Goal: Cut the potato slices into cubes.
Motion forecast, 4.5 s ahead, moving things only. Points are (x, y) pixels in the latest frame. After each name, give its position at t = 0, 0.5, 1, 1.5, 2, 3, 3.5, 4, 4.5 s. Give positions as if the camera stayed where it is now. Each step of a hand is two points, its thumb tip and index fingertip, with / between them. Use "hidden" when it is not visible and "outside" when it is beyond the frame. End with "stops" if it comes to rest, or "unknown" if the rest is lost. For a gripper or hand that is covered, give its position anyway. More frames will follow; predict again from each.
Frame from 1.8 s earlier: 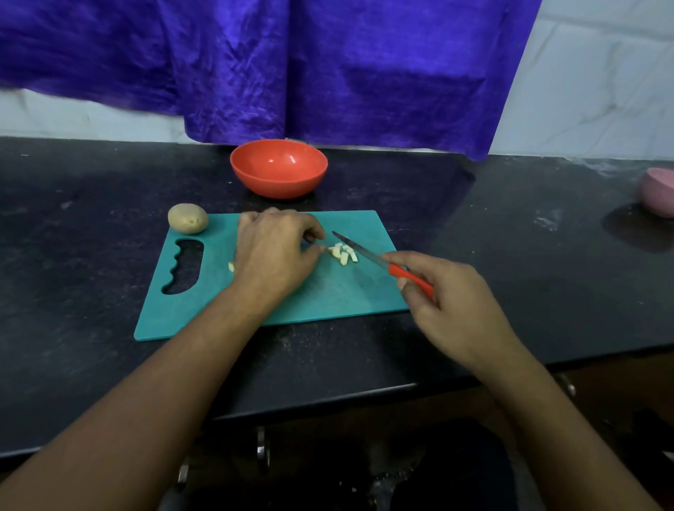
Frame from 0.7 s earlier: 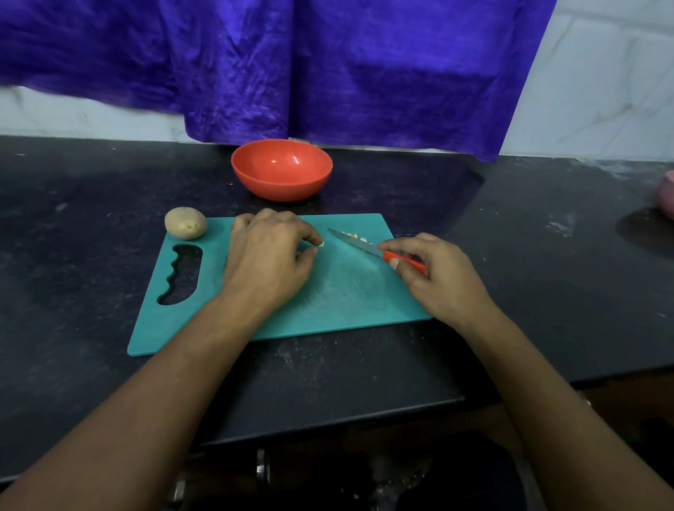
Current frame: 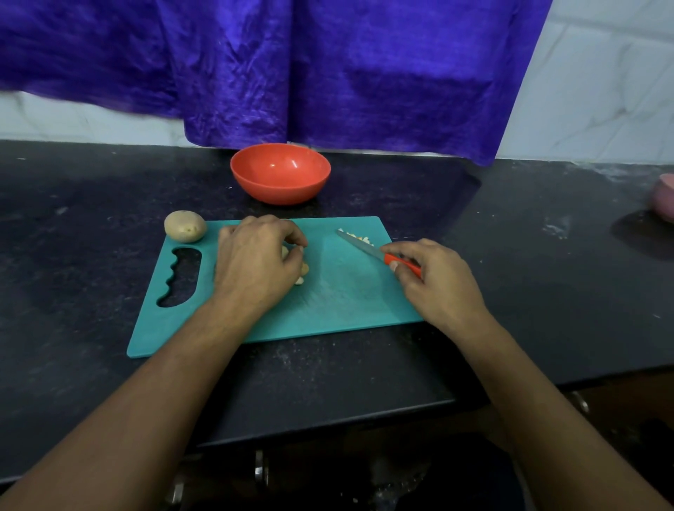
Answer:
small knife with orange handle: (381, 256) (390, 261) (383, 252) (375, 251) (372, 268) (368, 269) (345, 268) (353, 277) (338, 269)
small potato slice: hidden hidden hidden (297, 266) (303, 264) (324, 261) stops
left hand: (298, 246)/(303, 240) (302, 245)/(305, 242) (301, 244)/(305, 240) (289, 246)/(297, 242) (307, 262)/(304, 253) (332, 255)/(313, 251) (329, 252)/(314, 248) stops
right hand: (396, 260)/(382, 243) (404, 266)/(391, 248) (396, 256)/(382, 238) (389, 259)/(378, 239) (385, 274)/(375, 250) (382, 278)/(371, 253) (365, 284)/(350, 253) (373, 296)/(355, 264) (357, 293)/(343, 254)

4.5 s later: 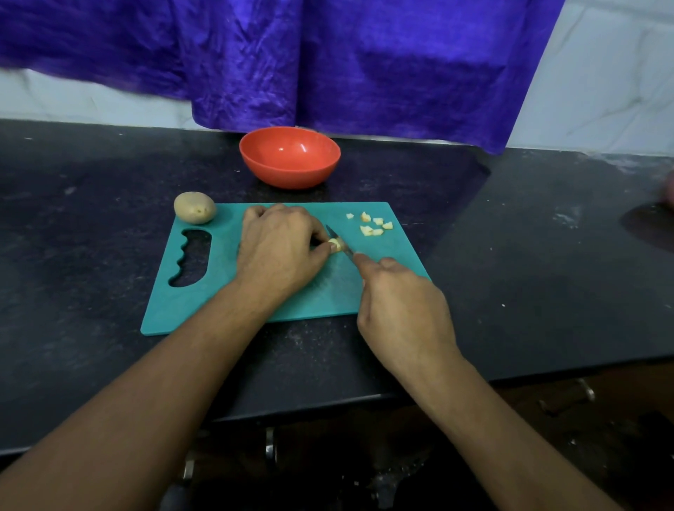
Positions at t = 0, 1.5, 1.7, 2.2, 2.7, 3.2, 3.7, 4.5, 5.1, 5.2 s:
small knife with orange handle: (350, 253) (345, 252) (342, 250) (362, 255) (341, 254) (379, 256) (378, 258) (365, 253) (349, 244) (349, 245)
left hand: (335, 236)/(325, 236) (335, 237)/(323, 239) (332, 235)/(323, 240) (330, 238)/(324, 241) (326, 238)/(322, 243) (321, 238)/(327, 224) (339, 239)/(330, 227) (349, 237)/(331, 229) stops
right hand: (369, 277)/(355, 238) (363, 270)/(344, 233) (360, 274)/(346, 234) (377, 268)/(360, 231) (359, 278)/(346, 238) (392, 266)/(378, 235) (391, 265)/(376, 238) (379, 267)/(365, 232) (363, 271)/(358, 229) (364, 271)/(358, 229)

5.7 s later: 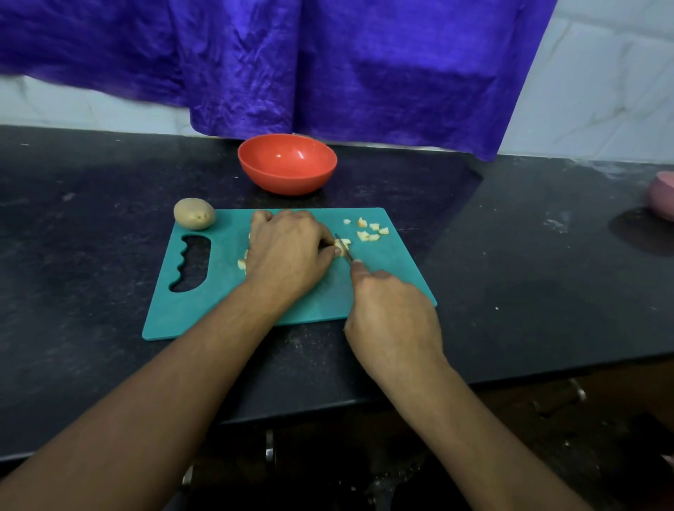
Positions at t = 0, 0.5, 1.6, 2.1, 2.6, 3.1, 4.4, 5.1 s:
small knife with orange handle: (350, 258) (360, 263) (381, 254) (381, 257) (367, 263) (345, 262) (350, 265) (378, 259)
small potato slice: (341, 248) (339, 247) (352, 234) (352, 234) (352, 234) (352, 234) (352, 234) hidden
tiny potato end piece: hidden (308, 268) (308, 268) (323, 258) (329, 253) (328, 251) (338, 249) hidden
large potato slice: hidden hidden (295, 242) (295, 242) (295, 242) (295, 242) (295, 242) (282, 237)
left hand: (340, 239)/(331, 234) (310, 226)/(310, 220) (308, 253)/(318, 245) (329, 251)/(321, 251) (324, 249)/(320, 243) (327, 242)/(320, 242) (294, 210)/(300, 217) (319, 234)/(303, 232)
right hand: (362, 288)/(356, 244) (377, 275)/(361, 242) (394, 266)/(382, 234) (393, 267)/(381, 237) (378, 273)/(367, 242) (360, 279)/(350, 244) (373, 280)/(355, 250) (390, 267)/(377, 242)

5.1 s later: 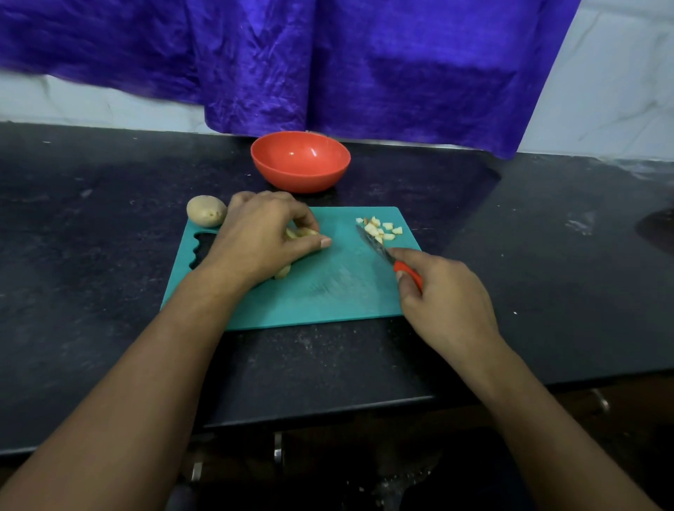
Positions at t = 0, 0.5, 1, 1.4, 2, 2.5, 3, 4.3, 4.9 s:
small knife with orange handle: (391, 259) (396, 253) (373, 265) (383, 260) (386, 258) (368, 257) (372, 266) (371, 251) (352, 250)
round potato slice: (309, 234) (347, 242) (330, 249) (342, 247) (346, 248) (345, 249) (348, 249) (341, 240) (340, 240)
large potato slice: (294, 235) (333, 249) (308, 245) (321, 249) (321, 249) hidden hidden hidden hidden
left hand: (331, 233)/(314, 231) (338, 222)/(342, 221) (327, 243)/(320, 237) (347, 245)/(334, 235) (348, 245)/(339, 231) (354, 245)/(337, 236) (351, 245)/(336, 239) (340, 232)/(329, 228) (337, 233)/(329, 229)
right hand: (404, 268)/(390, 242) (408, 260)/(396, 231) (387, 274)/(374, 249) (395, 269)/(382, 240) (395, 269)/(385, 238) (382, 271)/(367, 238) (392, 290)/(376, 252) (383, 263)/(367, 227) (372, 274)/(354, 236)

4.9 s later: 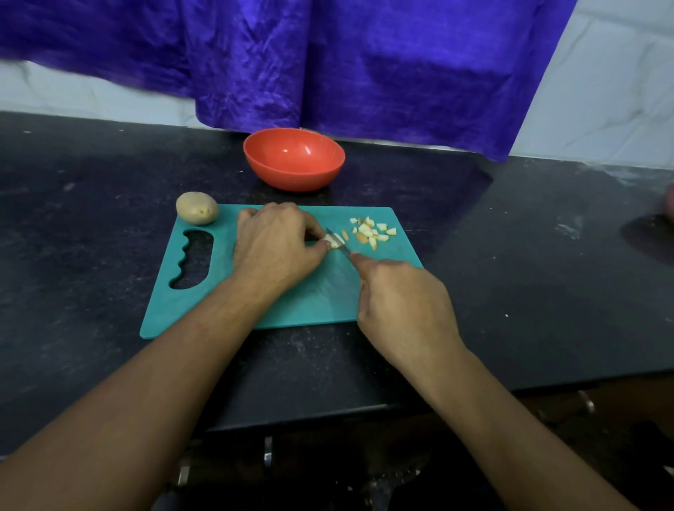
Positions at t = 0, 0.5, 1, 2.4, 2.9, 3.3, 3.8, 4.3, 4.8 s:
small knife with orange handle: (347, 251) (340, 251) (347, 259) (382, 261) (373, 253) (376, 255) (375, 249) (383, 260) (362, 254)
left hand: (331, 233)/(323, 229) (325, 232)/(322, 231) (325, 233)/(318, 234) (337, 241)/(340, 223) (336, 245)/(339, 222) (336, 244)/(331, 229) (341, 235)/(332, 220) (347, 238)/(334, 224) (346, 237)/(336, 226)
right hand: (366, 276)/(349, 237) (355, 269)/(338, 234) (368, 279)/(347, 244) (396, 270)/(384, 244) (386, 260)/(370, 235) (391, 261)/(376, 237) (389, 258)/(375, 234) (394, 269)/(379, 238) (380, 275)/(369, 238)

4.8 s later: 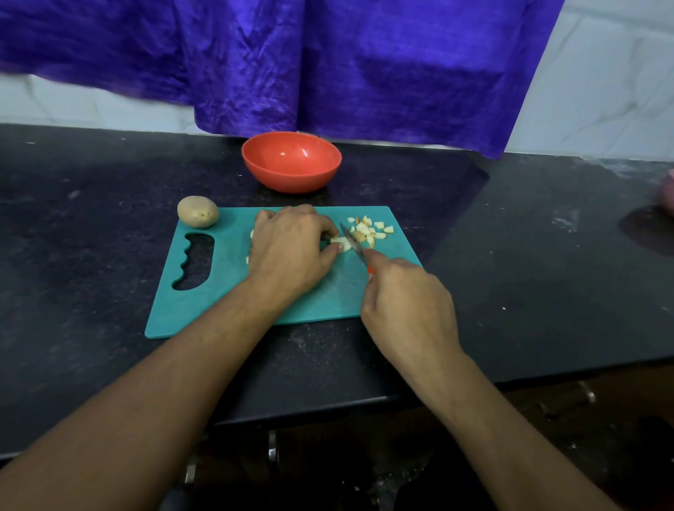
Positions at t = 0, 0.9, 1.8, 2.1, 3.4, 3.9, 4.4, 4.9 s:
small knife with orange handle: (359, 252) (353, 250) (345, 249) (344, 250) (343, 254) (363, 258) (361, 248) (368, 251)
round potato slice: (342, 243) (343, 244) (344, 243) (346, 244) (346, 246) (336, 243) (352, 236) (357, 229)
left hand: (344, 236)/(334, 225) (335, 235)/(333, 232) (332, 234)/(332, 235) (328, 232)/(330, 232) (326, 234)/(323, 237) (312, 225)/(312, 226) (309, 227)/(308, 229) (312, 231)/(316, 233)
right hand: (377, 271)/(366, 236) (366, 265)/(353, 230) (361, 268)/(345, 229) (364, 277)/(349, 237) (368, 278)/(346, 238) (377, 272)/(363, 240) (384, 263)/(364, 235) (386, 262)/(368, 235)

